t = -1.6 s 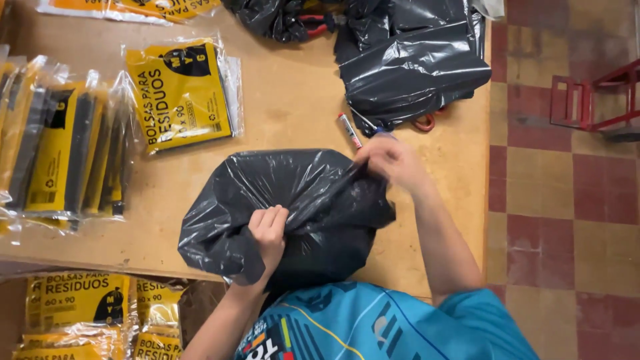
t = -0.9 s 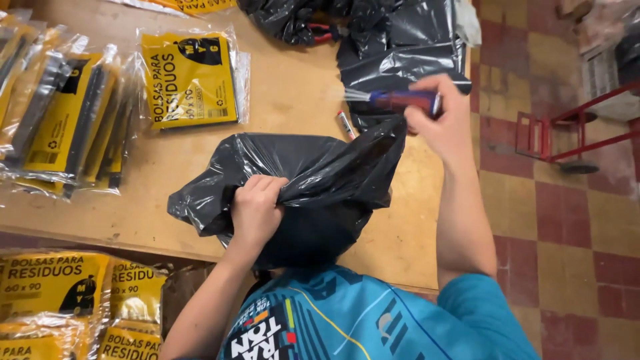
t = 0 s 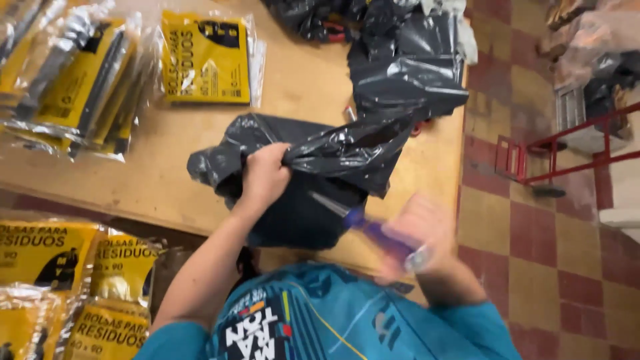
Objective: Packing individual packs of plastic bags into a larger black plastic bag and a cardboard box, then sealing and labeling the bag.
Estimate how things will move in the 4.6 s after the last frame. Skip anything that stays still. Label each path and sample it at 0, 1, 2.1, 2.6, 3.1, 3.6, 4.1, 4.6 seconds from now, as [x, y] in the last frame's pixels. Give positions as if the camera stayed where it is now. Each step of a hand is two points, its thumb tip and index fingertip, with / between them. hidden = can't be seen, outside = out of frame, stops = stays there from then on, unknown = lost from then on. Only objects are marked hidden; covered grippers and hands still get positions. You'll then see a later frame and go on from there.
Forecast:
filled black plastic bag: [303, 178] [312, 172] [305, 175] [293, 173] [294, 176] [293, 168] [298, 174] [299, 177]
blue and red screwdriver: [368, 227] [403, 161] hidden hidden [378, 157] stops
left hand: [288, 161]/[298, 150] [291, 163]/[298, 167] [284, 177]/[296, 156] [263, 157]/[266, 163] [264, 180]/[260, 179] [260, 173]/[260, 173] [247, 160]/[238, 162] [289, 171]/[288, 169]
right hand: [356, 216]/[365, 199] [421, 169]/[419, 172] [317, 169]/[318, 162] [328, 161]/[327, 163] [319, 169]/[324, 177] [316, 160]/[322, 169] [325, 164]/[327, 164] [351, 164]/[359, 164]

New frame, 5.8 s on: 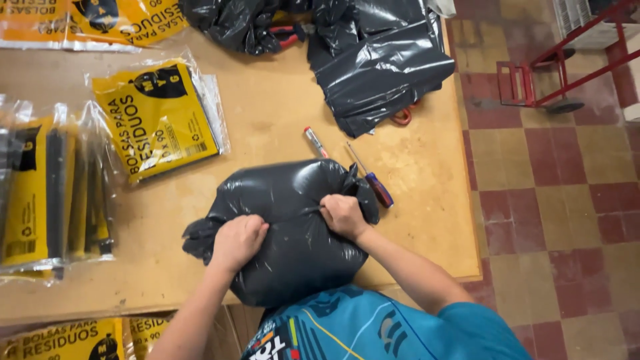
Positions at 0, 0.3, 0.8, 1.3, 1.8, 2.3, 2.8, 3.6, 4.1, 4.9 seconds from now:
filled black plastic bag: [292, 228] [291, 226] [292, 231] [294, 227] [297, 235] [289, 241] [248, 253] [273, 243] [274, 247] [262, 239]
left hand: [267, 226]/[258, 227] [269, 226]/[261, 231] [259, 226]/[248, 228] [261, 224]/[226, 213] [265, 227]/[243, 231] [258, 272]/[249, 268] [265, 301]/[248, 303] [333, 251]/[332, 273] [281, 259]/[265, 266] [234, 238]/[240, 222]
right hand: [319, 207]/[322, 205] [321, 209]/[324, 207] [321, 211]/[331, 206] [319, 205]/[342, 179] [316, 218]/[337, 208] [328, 234]/[356, 263] [261, 210]/[276, 222] [220, 247]/[240, 257] [249, 234]/[260, 238] [264, 231]/[276, 238]

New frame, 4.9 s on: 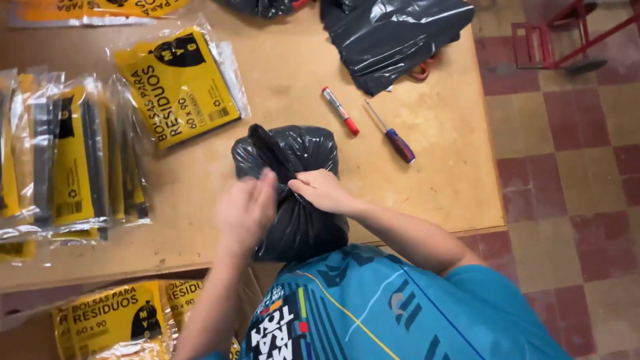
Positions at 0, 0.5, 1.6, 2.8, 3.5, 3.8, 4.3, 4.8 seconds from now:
filled black plastic bag: [290, 190] [292, 189] [291, 198] [276, 188] [277, 190] [282, 192] [288, 193] [288, 197]
left hand: [264, 187]/[270, 170] [284, 202]/[290, 194] [291, 206]/[269, 205] [294, 206]/[292, 219] [285, 232]/[274, 249] [298, 241]/[286, 243] [293, 175]/[284, 165] [283, 199]/[301, 187]
right hand: [291, 185]/[302, 193] [291, 200]/[302, 198] [289, 193]/[292, 196] [287, 191]/[305, 176] [296, 171]/[312, 157] [300, 178]/[313, 181] [301, 181]/[310, 203] [298, 199]/[301, 208]

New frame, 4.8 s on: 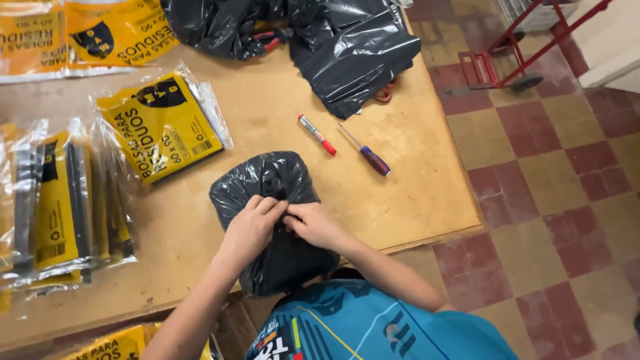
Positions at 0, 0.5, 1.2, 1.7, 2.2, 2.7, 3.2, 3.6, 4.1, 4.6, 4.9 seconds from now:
filled black plastic bag: [273, 218] [271, 222] [276, 220] [266, 193] [258, 173] stops
red and grey marker: [315, 132] [315, 132] [315, 132] [315, 132] [312, 129] [356, 256] [399, 255] [326, 274] [311, 252] [318, 252] [339, 217]
red marker cap: [329, 148] [329, 148] [329, 148] [329, 148] [323, 200] [317, 258] [309, 323] [277, 200] [266, 193] [263, 196] [265, 200]
left hand: [269, 220]/[285, 207] [267, 233]/[267, 224] [230, 209]/[230, 210] [213, 189]/[212, 189] [262, 244]/[267, 237] [343, 283]/[329, 279] [322, 337]/[313, 342] [291, 219]/[292, 198] [281, 205]/[281, 204] [279, 206]/[280, 208] [285, 211]/[282, 211]
right hand: [284, 219]/[287, 227] [277, 224]/[281, 225] [298, 242]/[312, 243] [302, 188]/[300, 170] [321, 138]/[321, 135] [340, 272]/[340, 272] [378, 264]/[371, 266] [314, 269]/[309, 258] [298, 247]/[296, 236] [305, 247]/[303, 238] [328, 224]/[323, 216]

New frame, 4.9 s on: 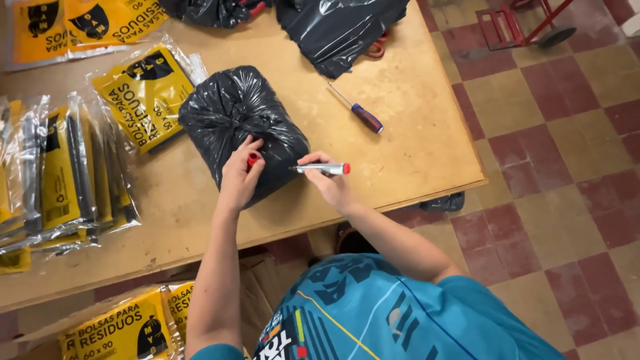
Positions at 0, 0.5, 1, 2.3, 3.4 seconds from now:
filled black plastic bag: [243, 130] [243, 130] [243, 130] [243, 136] [281, 187]
red and grey marker: [322, 168] [314, 152] [312, 153] [364, 74] [364, 74]
red marker cap: [253, 159] [282, 172] [285, 172] [383, 85] [383, 85]
left hand: [263, 160]/[260, 161] [290, 176]/[286, 164] [285, 161]/[280, 163] [235, 224]/[224, 222] [278, 358]/[275, 349]
right hand: [306, 172]/[301, 164] [298, 157]/[298, 150] [293, 160]/[294, 160] [237, 130]/[219, 119] [260, 186]/[275, 170]

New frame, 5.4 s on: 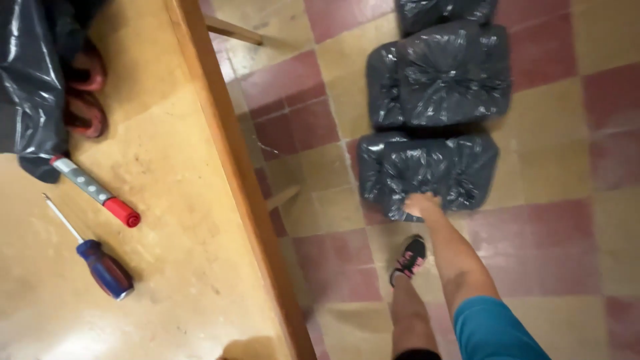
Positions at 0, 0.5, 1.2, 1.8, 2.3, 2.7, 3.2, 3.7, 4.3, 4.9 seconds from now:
filled black plastic bag: [425, 175] [307, 356] hidden hidden hidden hidden hidden hidden hidden hidden
flat empty black plastic bag: [25, 95] [25, 95] [25, 95] [88, 15] [72, 37] [57, 60] [17, 71] outside outside outside
right hand: [405, 206]/[410, 204] outside outside outside outside outside outside outside outside outside

